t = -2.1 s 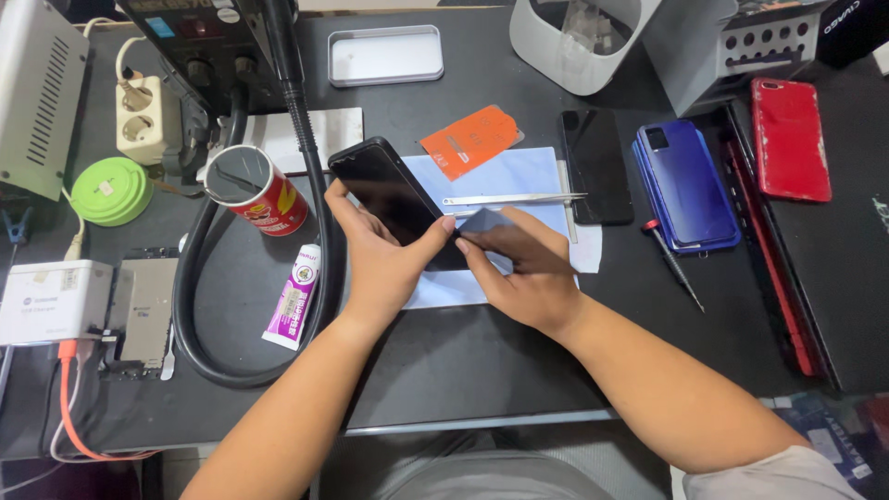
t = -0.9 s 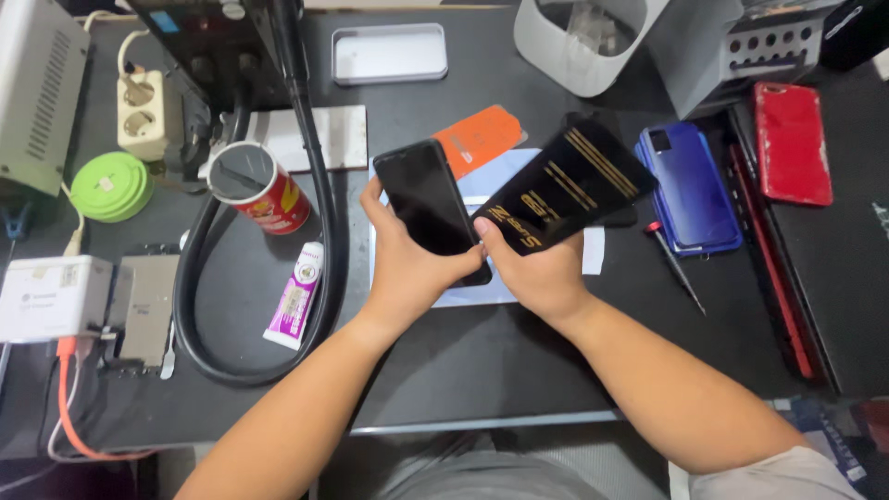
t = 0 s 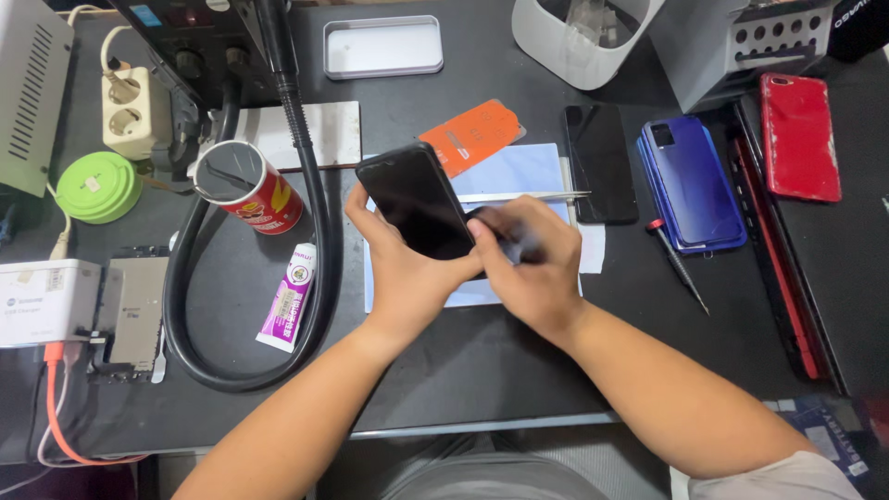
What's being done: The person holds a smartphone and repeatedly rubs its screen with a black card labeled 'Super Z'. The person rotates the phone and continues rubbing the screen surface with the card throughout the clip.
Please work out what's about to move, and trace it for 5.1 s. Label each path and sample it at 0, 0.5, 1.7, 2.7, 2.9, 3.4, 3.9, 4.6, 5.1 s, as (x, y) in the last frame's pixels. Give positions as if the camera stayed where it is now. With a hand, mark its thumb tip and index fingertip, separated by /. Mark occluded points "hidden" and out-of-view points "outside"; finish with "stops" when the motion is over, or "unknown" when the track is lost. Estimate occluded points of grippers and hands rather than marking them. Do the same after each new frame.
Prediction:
black 'Super Z' card with gold lettering: (511, 233) (572, 168) (570, 168) (530, 227) (470, 285) (529, 256) (475, 313) (521, 268) (478, 315)
left hand: (487, 243)/(382, 172) (477, 246)/(387, 165) (479, 246)/(378, 164) (473, 245)/(379, 173) (470, 240)/(379, 174) (481, 248)/(383, 174) (467, 221)/(385, 182) (489, 241)/(392, 179) (475, 226)/(392, 186)
right hand: (478, 225)/(487, 222) (481, 234)/(494, 220) (482, 234)/(494, 221) (474, 243)/(477, 235) (475, 261)/(475, 236) (475, 237)/(479, 232) (477, 246)/(481, 231) (479, 232)/(487, 225) (475, 248)/(484, 231)

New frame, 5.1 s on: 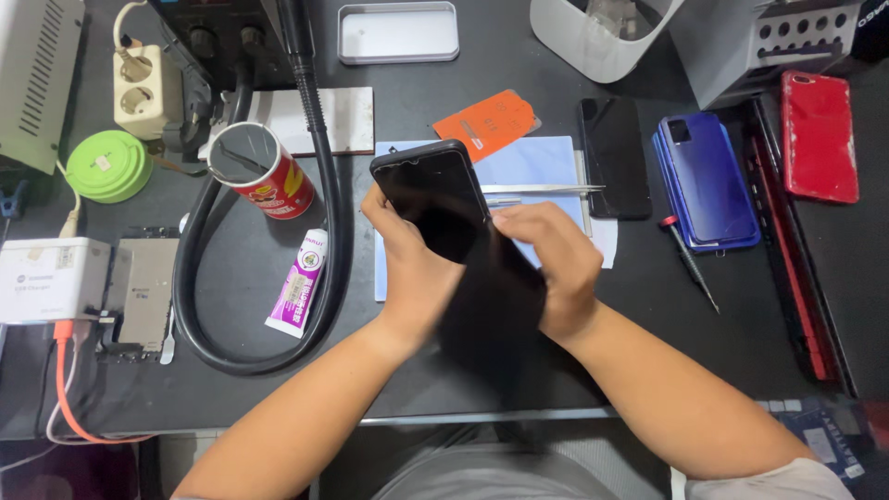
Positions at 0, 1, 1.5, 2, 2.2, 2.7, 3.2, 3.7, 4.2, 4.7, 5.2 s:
black smartphone: (435, 204) (434, 205) (448, 209) (452, 213) (451, 206) (447, 202) (453, 213) (467, 222) (478, 244) (485, 246) (477, 244)
black 'Super Z' card with gold lettering: (490, 308) (539, 260) (487, 320) (548, 261) (579, 258) (551, 261) (596, 273) (572, 271) (645, 311) (632, 326) (558, 329)
left hand: (489, 219)/(407, 176) (504, 242)/(407, 175) (509, 235)/(428, 186) (519, 246)/(430, 181) (514, 248)/(426, 178) (509, 240)/(418, 173) (521, 253)/(433, 190) (535, 263)/(445, 196) (538, 293)/(459, 207) (529, 314)/(474, 204) (534, 281)/(453, 217)
right hand: (490, 241)/(500, 224) (492, 233)/(500, 221) (496, 240)/(507, 218) (501, 220)/(513, 216) (501, 224)/(505, 216) (500, 221)/(511, 216) (505, 222)/(516, 214) (513, 219)/(529, 218) (522, 238)/(545, 242) (525, 258)/(552, 258) (518, 242)/(535, 239)

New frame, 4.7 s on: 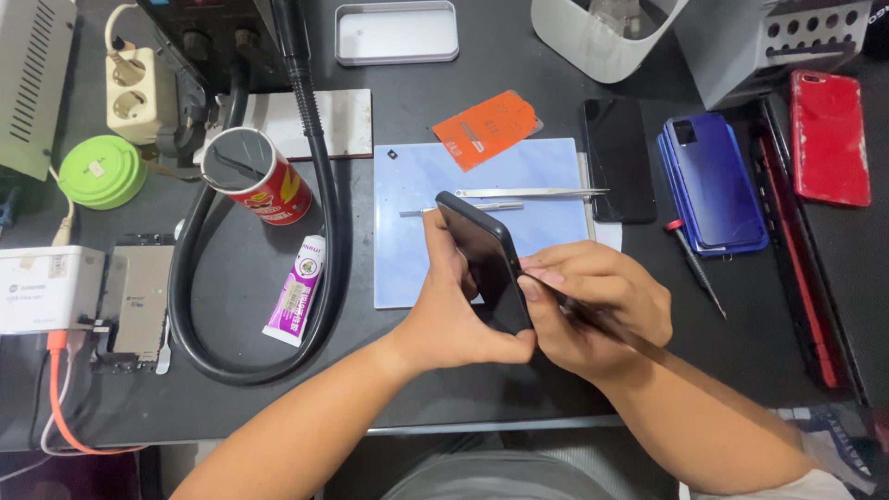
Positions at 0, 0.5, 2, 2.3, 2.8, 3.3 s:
black 'Super Z' card with gold lettering: (639, 347) (562, 349) (654, 350) (599, 343) (596, 360) (595, 354)
left hand: (531, 329)/(474, 214) (536, 294)/(452, 228) (524, 312)/(459, 220) (529, 294)/(452, 226) (541, 294)/(453, 243) (536, 293)/(450, 239)
right hand: (527, 273)/(555, 274) (520, 256)/(538, 256) (527, 275)/(554, 272) (521, 267)/(544, 269) (525, 272)/(545, 276) (528, 263)/(544, 263)

